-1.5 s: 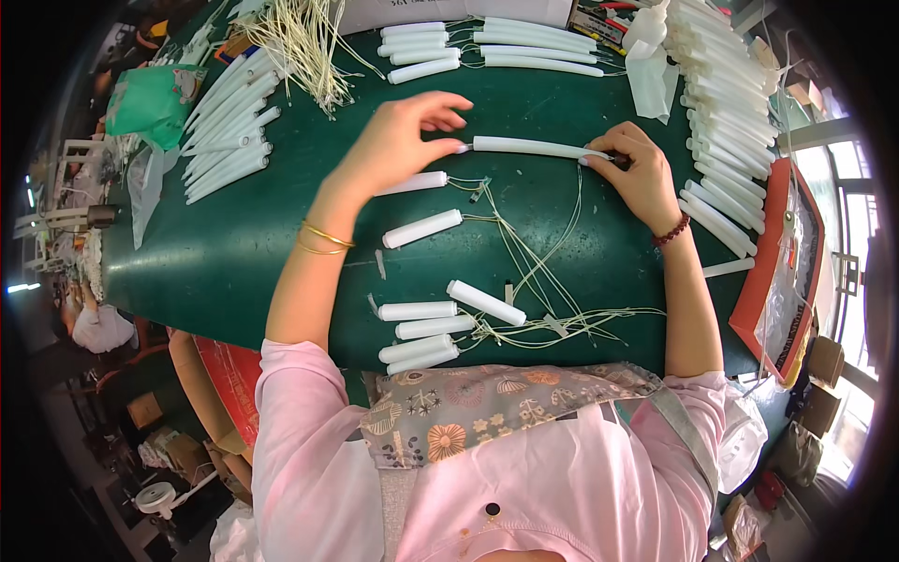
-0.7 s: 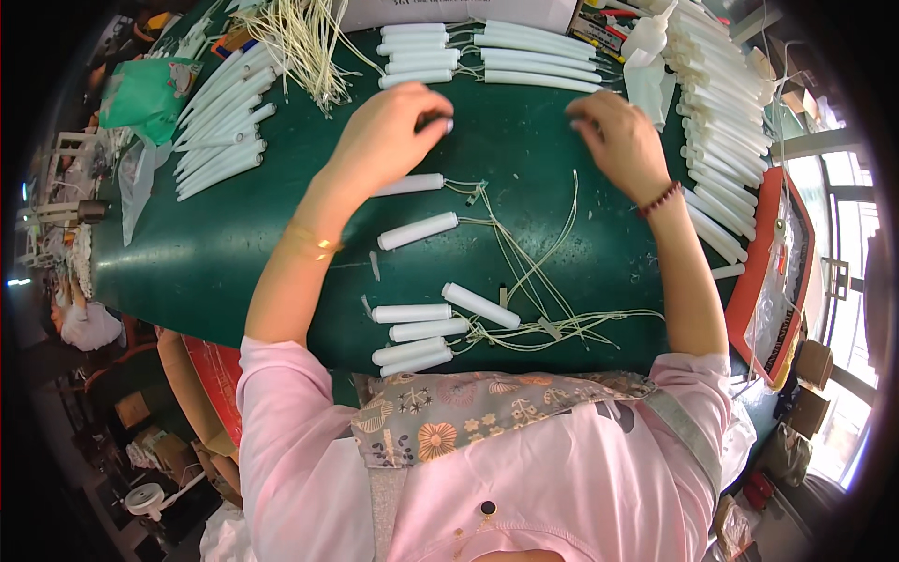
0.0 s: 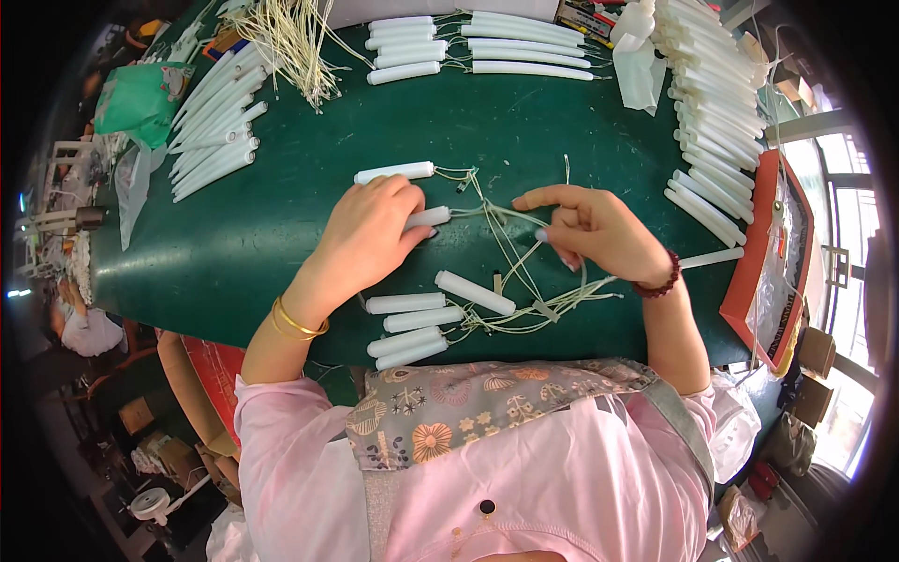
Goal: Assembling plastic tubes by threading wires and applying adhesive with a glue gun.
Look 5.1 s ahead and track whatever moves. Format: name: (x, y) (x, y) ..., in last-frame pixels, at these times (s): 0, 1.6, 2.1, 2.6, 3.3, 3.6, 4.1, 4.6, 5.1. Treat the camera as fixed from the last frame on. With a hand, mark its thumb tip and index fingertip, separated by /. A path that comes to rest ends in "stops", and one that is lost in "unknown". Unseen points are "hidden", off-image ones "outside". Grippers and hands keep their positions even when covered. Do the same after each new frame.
short white tube with wires: (395, 173) (395, 173) (395, 173) (395, 173) (406, 162) (417, 159) (411, 154) (388, 124) (381, 125)
short white tube with wires: (413, 221) (422, 180) (422, 180) (422, 180) (422, 180) (422, 180) (422, 180) (413, 148) (411, 151)
left hand: (422, 225)/(413, 204) (552, 281)/(547, 271) (567, 254)/(566, 246) (576, 240)/(576, 232) (556, 250)/(536, 251) (564, 310)/(549, 291) (421, 157)/(429, 135) (398, 124)/(401, 102) (419, 154)/(408, 145)
right hand: (547, 232)/(522, 209) (642, 253)/(635, 229) (610, 256)/(608, 239) (601, 252)/(602, 244) (604, 235)/(605, 231) (624, 222)/(626, 218) (623, 150)/(624, 154) (599, 128)/(601, 125) (579, 174)/(590, 165)

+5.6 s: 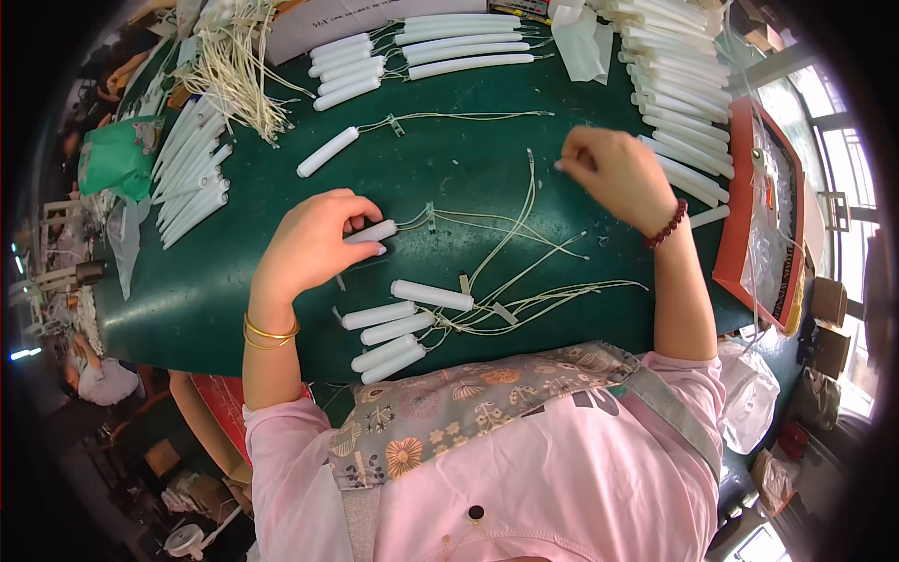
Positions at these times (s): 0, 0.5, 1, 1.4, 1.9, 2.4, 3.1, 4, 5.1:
long white plastic tube: hidden hidden hidden hidden (667, 161) (640, 103) (538, 124) (496, 123) (478, 102)
short white tube with wires: (327, 152) (327, 152) (328, 152) (334, 147) (330, 150) (332, 152) (327, 155) (326, 160) (353, 162)
left hand: (378, 240)/(373, 218) (487, 126)/(491, 108) (523, 117)/(515, 110) (530, 127)/(524, 120) (529, 127)/(524, 123) (531, 118)/(528, 115) (419, 106)/(404, 95) (402, 141)/(398, 135) (355, 152)/(353, 121)
right hand: (565, 163)/(576, 158) (668, 171)/(670, 158) (605, 154)/(605, 129) (567, 128)/(564, 118) (645, 155)/(644, 143) (704, 98)/(691, 85) (591, 117)/(578, 100) (542, 132)/(540, 114) (525, 107)/(525, 95)

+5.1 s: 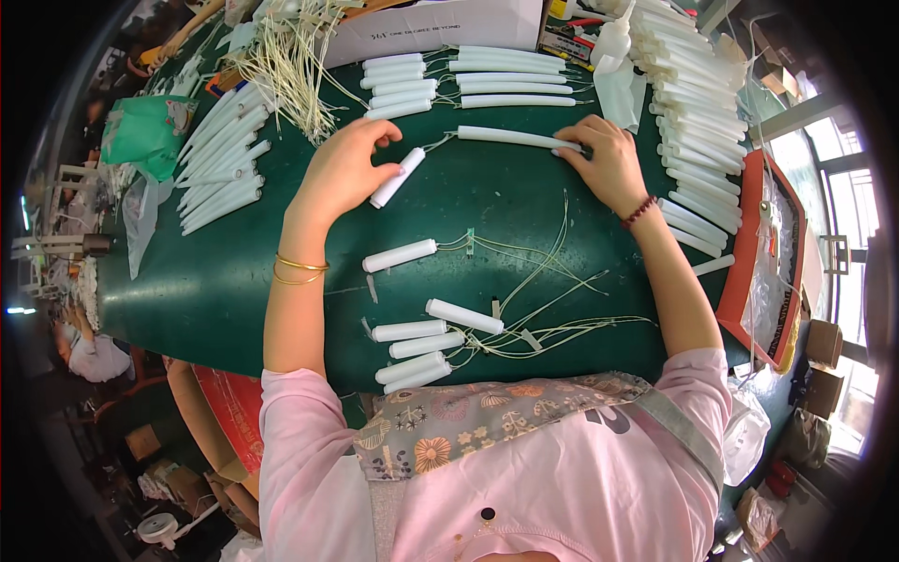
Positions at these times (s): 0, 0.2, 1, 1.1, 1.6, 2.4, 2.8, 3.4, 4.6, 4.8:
long white plastic tube: (518, 136) (513, 117) stops
long white plastic tube: hidden hidden hidden hidden hidden hidden hidden hidden (639, 153) (591, 155)
short white tube with wires: (398, 177) (402, 159) (395, 126) stops
short white tube with wires: (399, 254) (399, 254) (387, 256) (389, 252) (405, 236) (391, 186) (392, 186) (398, 182) (379, 195) (378, 192)
left hand: (400, 168)/(402, 137) (404, 165)/(402, 149) (505, 229)/(500, 219) (502, 211)/(497, 205) (437, 232)/(432, 210) (574, 188)/(574, 173) (570, 188)/(567, 183) (557, 159)/(562, 155) (530, 178)/(537, 164) (481, 179)/(483, 148)
right hand: (562, 146)/(562, 134) (551, 126)/(553, 117) (592, 250)/(602, 240) (583, 222)/(597, 208) (591, 189)/(587, 181) (599, 185)/(582, 172) (600, 187)/(583, 171) (668, 217)/(672, 201) (691, 149)/(687, 126) (644, 148)/(638, 131)

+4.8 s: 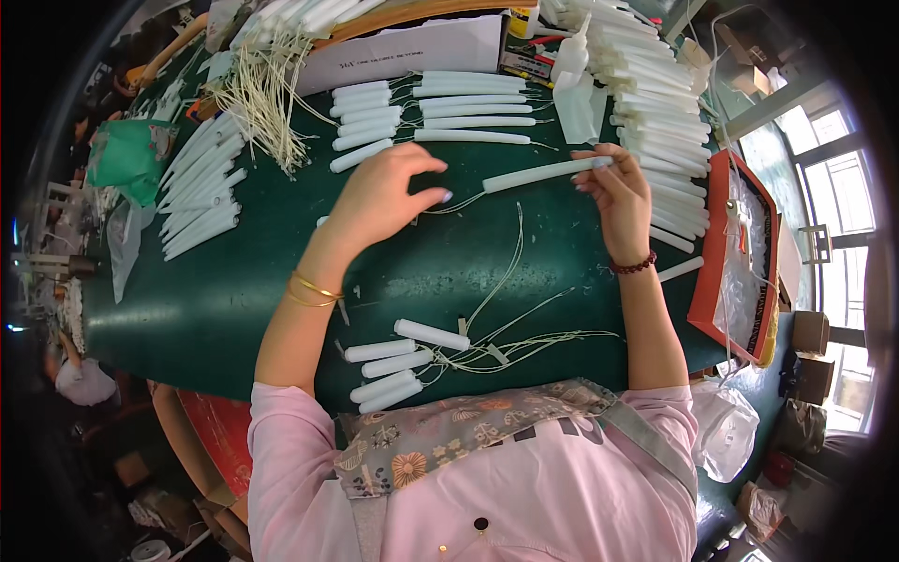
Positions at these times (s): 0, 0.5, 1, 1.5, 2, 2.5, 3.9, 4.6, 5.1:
long white plastic tube: (546, 171) (487, 200) (495, 193) (497, 188) (497, 199) (492, 185) (469, 144) stops
short white tube with wires: (344, 221) (354, 216) (359, 211) (358, 211) (359, 216) (379, 202) (363, 159) stops
short white tube with wires: (431, 334) (431, 334) (431, 334) (431, 334) (431, 334) (431, 334) (344, 204) (348, 204) (348, 210)
left hand: (440, 202)/(441, 173) (409, 213)/(400, 206) (410, 206)/(410, 201) (411, 199)/(411, 194) (415, 206)/(413, 203) (405, 209)/(402, 191) (339, 215)/(332, 201) (461, 209)/(461, 205) (456, 193)/(459, 187)
right hand: (600, 159)/(593, 143) (532, 199)/(530, 186) (542, 189)/(541, 178) (545, 190)/(544, 180) (545, 199)/(546, 186) (534, 192)/(531, 177) (549, 210)/(532, 207) (566, 225)/(554, 204) (611, 211)/(608, 189)

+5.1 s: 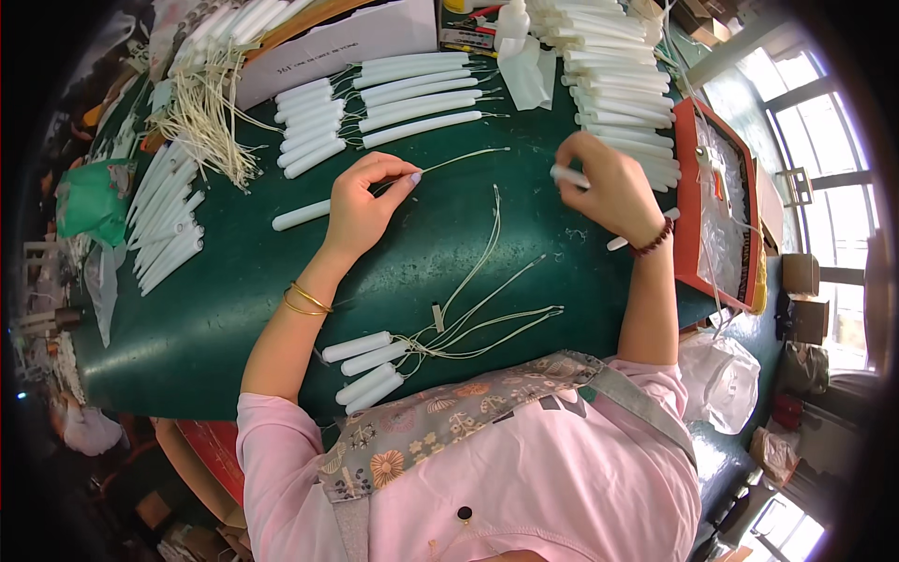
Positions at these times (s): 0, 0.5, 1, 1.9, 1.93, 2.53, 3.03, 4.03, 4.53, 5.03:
long white plastic tube: (597, 187) (569, 131) (481, 160) (451, 187) (450, 186) (424, 152) (421, 135) stops
short white tube with wires: (305, 214) (303, 213) (299, 211) (313, 222) (314, 221) (322, 181) (323, 166) stops
short white tube with wires: (357, 346) (357, 346) (357, 346) (357, 346) (357, 346) (357, 346) (358, 345) (371, 348) (373, 338) (373, 311)
short white tube with wires: (365, 382) (365, 382) (365, 382) (365, 382) (365, 382) (365, 382) (365, 382) (381, 364) (391, 358) (338, 311)
left hand: (413, 179)/(415, 173) (411, 176)/(411, 171) (376, 208)/(364, 167) (376, 210)/(379, 196) (377, 211)/(379, 196) (320, 199)/(310, 181) (363, 356)/(365, 333) (372, 359)/(368, 340) (374, 343)/(373, 325) (349, 319)/(369, 279)
right hand: (577, 176)/(572, 154) (631, 121)/(626, 111) (527, 146)/(522, 136) (499, 185)/(493, 169) (500, 186)/(493, 169) (465, 157)/(464, 142) (471, 289)/(464, 281) (458, 320)/(469, 299) (496, 356)/(500, 348) (448, 228)/(444, 226)

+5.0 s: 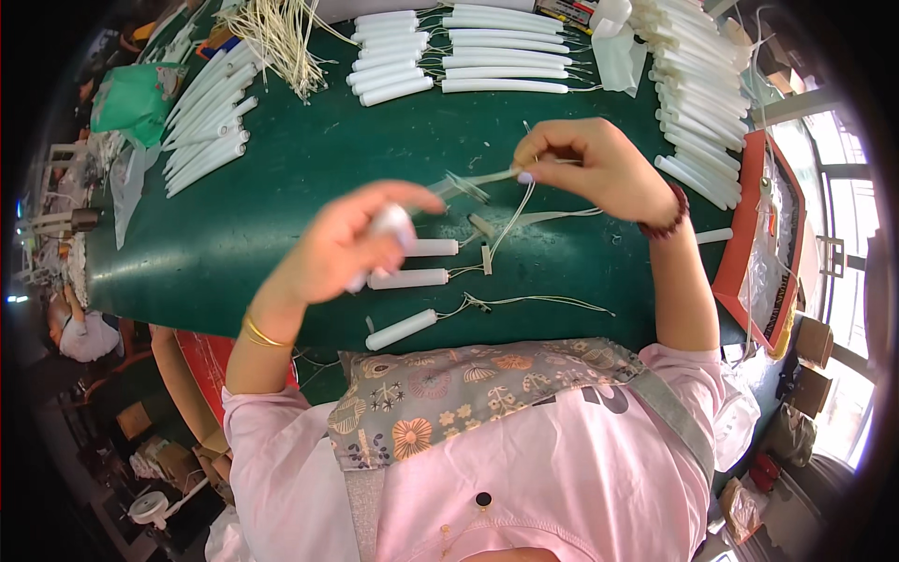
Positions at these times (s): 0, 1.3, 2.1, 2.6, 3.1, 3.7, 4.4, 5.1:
long white plastic tube: hidden hidden (630, 180) (658, 163) (622, 153) (541, 146) (544, 137) (520, 108)
short white tube with wires: (391, 229) (359, 150) (367, 142) (362, 152) (364, 147) (363, 143) (372, 146) (394, 114)
left hand: (400, 240)/(430, 204) (510, 143)/(510, 139) (516, 136)/(514, 135) (505, 132)/(503, 132) (510, 141)/(509, 136) (440, 158)/(435, 132) (453, 135)/(455, 132) (384, 130)/(378, 109)
right hand: (525, 173)/(520, 171) (609, 177)/(597, 146) (588, 127)/(584, 148) (616, 149)/(622, 127) (573, 158)/(569, 131) (598, 164)/(593, 141) (588, 154)/(585, 131) (557, 119)/(563, 107)

